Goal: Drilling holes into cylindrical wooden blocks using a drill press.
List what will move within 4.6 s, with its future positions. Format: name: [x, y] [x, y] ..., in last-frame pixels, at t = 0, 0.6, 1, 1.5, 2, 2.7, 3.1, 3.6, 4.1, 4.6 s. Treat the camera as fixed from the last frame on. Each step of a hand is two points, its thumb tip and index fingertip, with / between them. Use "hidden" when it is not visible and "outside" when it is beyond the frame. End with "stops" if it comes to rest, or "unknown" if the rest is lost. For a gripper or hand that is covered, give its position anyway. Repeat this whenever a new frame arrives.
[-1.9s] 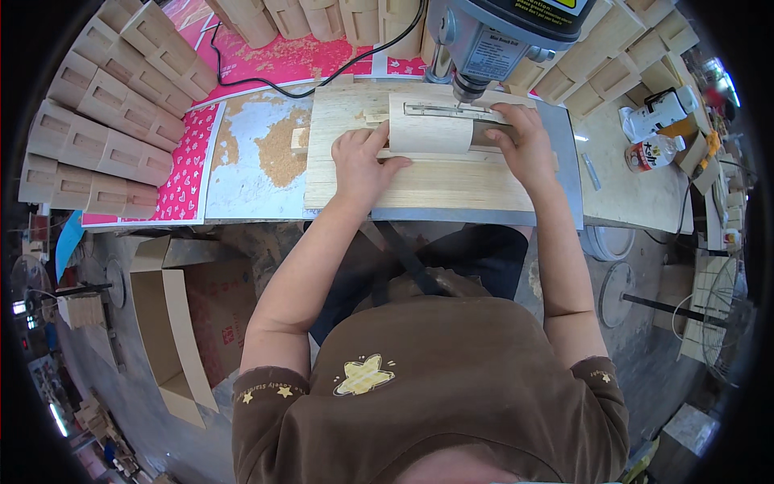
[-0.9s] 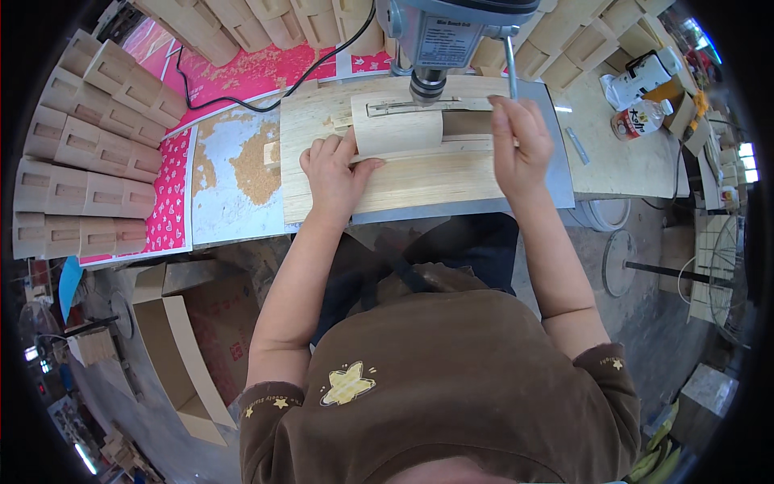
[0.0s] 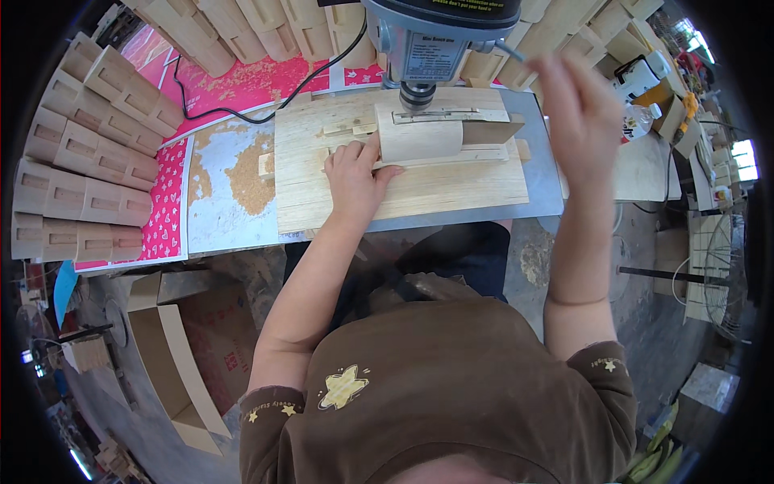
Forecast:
cylindrical wooden block: [420, 133] [419, 132] [420, 130] [294, 155] [348, 179] [404, 157] [399, 131] [399, 132] [393, 135] [393, 135]
wooden drilling jig with guide arm: [463, 134] [464, 133] [463, 133] [437, 157] [438, 176] [451, 160] [438, 128] [443, 133] stops
drill press feed lever with red knob: [514, 54] [527, 47] [519, 26] hidden hidden hidden hidden hidden [514, 76] [527, 34]
left hand: [401, 170]/[382, 133] [397, 169]/[379, 133] [403, 165]/[386, 137] [281, 175]/[272, 171] [318, 162]/[318, 185] [388, 179]/[372, 164] [381, 175]/[355, 133] [377, 173]/[358, 136] [373, 175]/[356, 137] [380, 174]/[364, 135]
right hand: [543, 59]/[535, 67] [547, 29]/[540, 31] [515, 12]/[508, 11] [483, 151]/[487, 129] [477, 168]/[482, 146] [465, 161]/[469, 137] [455, 130]/[458, 103] outside [507, 113]/[505, 112] [553, 12]/[544, 17]

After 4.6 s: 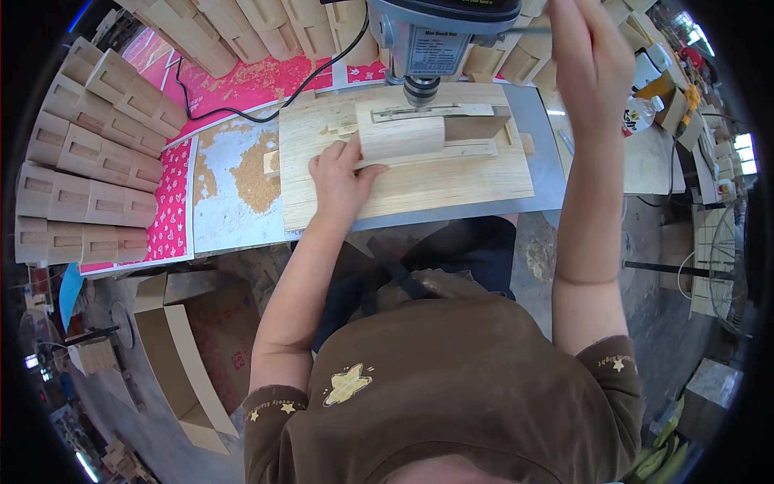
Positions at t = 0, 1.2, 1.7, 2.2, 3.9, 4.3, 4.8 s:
cylindrical wooden block: [402, 131] [434, 123] [434, 120] [237, 136] [93, 52] stops
wooden drilling jig with guide arm: [447, 131] [475, 128] [478, 126] [441, 189] [439, 188] [434, 188] [433, 191]
drill press feed lever with red knob: [535, 30] [544, 31] outside stops
left hand: [389, 169]/[373, 130] [413, 162]/[396, 123] [409, 152]/[395, 129] [212, 159]/[198, 146] [150, 57]/[141, 48] [154, 64]/[138, 52] unknown
right hand: [560, 9]/[551, 13] [559, 9]/[560, 12] [504, 88]/[505, 65] [508, 182]/[504, 162] [496, 201]/[499, 183] [494, 201]/[497, 183] [489, 200]/[491, 182]

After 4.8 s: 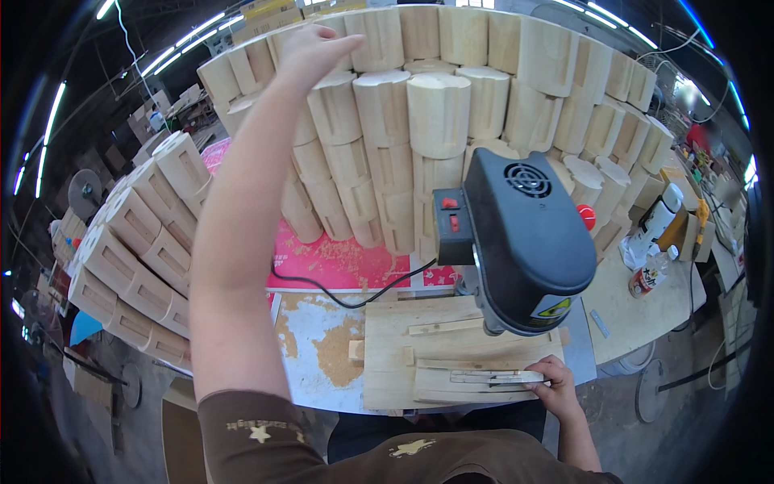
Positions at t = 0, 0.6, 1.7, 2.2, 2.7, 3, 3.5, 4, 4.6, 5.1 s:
cylindrical wooden block: [327, 42] [374, 30] [417, 386] [464, 367] [464, 336] [460, 337] [461, 337] [454, 338] [482, 335] [474, 336]
wooden drilling jig with guide arm: [481, 384] [475, 379] [490, 370] [502, 362] [499, 336] [496, 336] [498, 336] [491, 336] [518, 331] [512, 334]
drill press feed lever with red knob: [584, 219] [584, 219] hidden hidden hidden hidden [562, 309] [573, 278] [557, 307] [561, 285]
left hand: [359, 44]/[329, 45] [401, 49]/[348, 36] [406, 412]/[393, 364] [456, 393]/[431, 360] [443, 367]/[432, 338] [440, 367]/[429, 339] [441, 368]/[430, 339] [440, 367]/[431, 339] [458, 365]/[452, 337] [453, 366]/[446, 341]
right hand: [525, 387]/[527, 373] [516, 383]/[519, 367] [527, 358]/[525, 343] [523, 356]/[520, 342] [518, 332]/[519, 312] [574, 210]/[567, 196] [560, 333]/[556, 331] [591, 272]/[580, 271] [554, 335]/[549, 332] [565, 276]/[569, 282]

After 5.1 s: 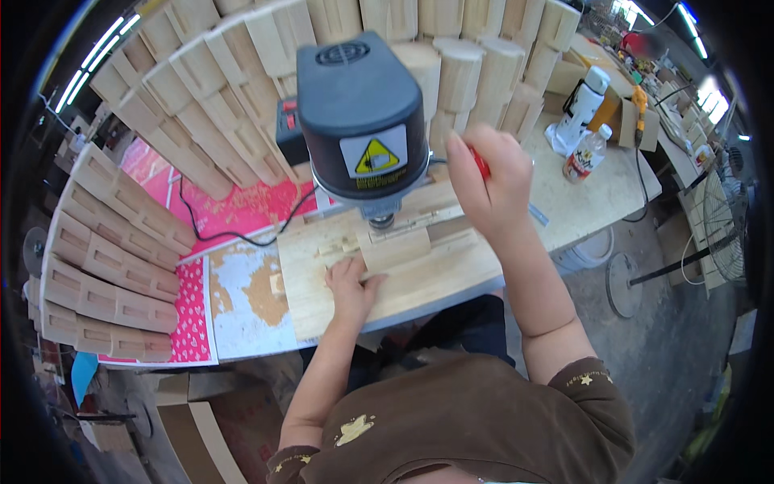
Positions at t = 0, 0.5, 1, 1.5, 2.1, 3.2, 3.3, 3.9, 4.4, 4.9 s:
cylindrical wooden block: [394, 243] [399, 241] [313, 297] [359, 285] [379, 242] [372, 248] [372, 248] [403, 235] stops
wooden drilling jig with guide arm: [435, 234] [435, 230] [419, 259] [417, 274] [415, 233] [414, 236] [414, 236] [441, 228] stops
drill press feed lever with red knob: [453, 162] [439, 107] hidden hidden hidden [449, 183] [448, 182] [452, 182] [455, 181] hidden
left hand: [381, 279]/[366, 254] [389, 271]/[376, 253] [304, 310]/[293, 310] [333, 274]/[337, 289] [378, 283]/[348, 253] [368, 284]/[347, 256] [367, 282]/[347, 255] [390, 272]/[371, 248] [389, 273]/[370, 245] [398, 268]/[378, 244]
right hand: [443, 144]/[453, 152] [441, 220]/[441, 190] [454, 242]/[452, 226] [442, 258]/[440, 241] [429, 229]/[425, 208] [441, 224]/[441, 219] [438, 225]/[438, 219] [438, 62]/[442, 79] [442, 221]/[439, 218] [439, 48]/[442, 57]

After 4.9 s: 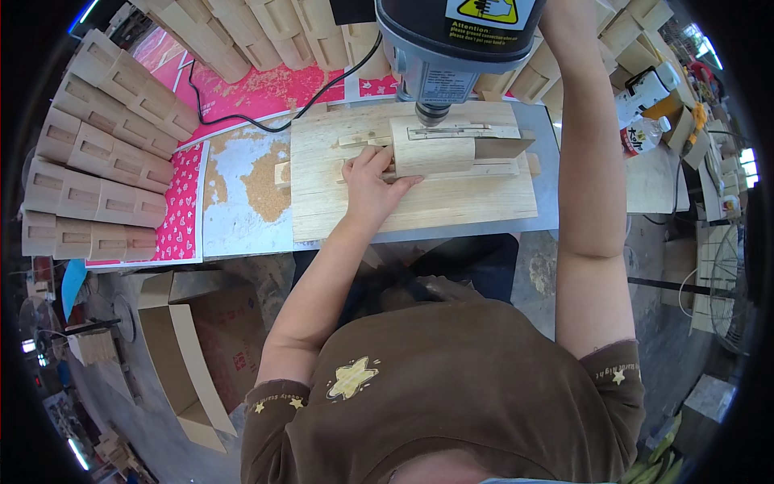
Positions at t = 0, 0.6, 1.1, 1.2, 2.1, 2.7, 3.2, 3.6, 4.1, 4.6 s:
cylindrical wooden block: [433, 145] [338, 177] [400, 176] [410, 169] [400, 148] [398, 150] [430, 146] [426, 145] [430, 146] [423, 151]
wooden drilling jig with guide arm: [476, 150] [442, 161] [450, 175] [456, 170] [445, 150] [443, 151] [472, 150] [469, 149] [472, 151] [468, 155]
left hand: [416, 181]/[398, 150] [329, 201]/[318, 186] [367, 158]/[364, 182] [379, 161]/[373, 178] [383, 189]/[360, 150] [382, 190]/[358, 152] [409, 185]/[389, 146] [407, 184]/[384, 148] [411, 185]/[394, 149] [401, 182]/[390, 159]
right hand: outside [480, 153]/[480, 135] [464, 166]/[462, 145] [465, 165]/[462, 142] outside [485, 134]/[484, 128] outside [495, 137]/[491, 128] outside [489, 152]/[488, 131]

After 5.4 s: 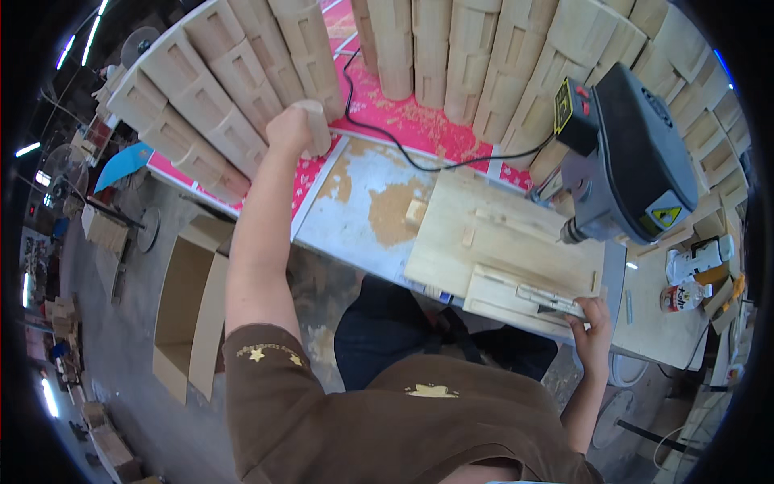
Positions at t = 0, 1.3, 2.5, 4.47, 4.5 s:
cylindrical wooden block: hidden outside [508, 289] [544, 253] [545, 252]
wooden drilling jig with guide arm: [528, 302] [522, 306] [536, 299] [573, 270] [574, 269]
left hand: [304, 131]/[303, 120] outside [482, 307]/[514, 258] [511, 273]/[514, 238] [512, 274]/[515, 239]
right hand: [571, 320]/[578, 306] [557, 328]/[565, 310] [549, 301]/[556, 282] [685, 161]/[674, 164] [685, 165]/[675, 167]

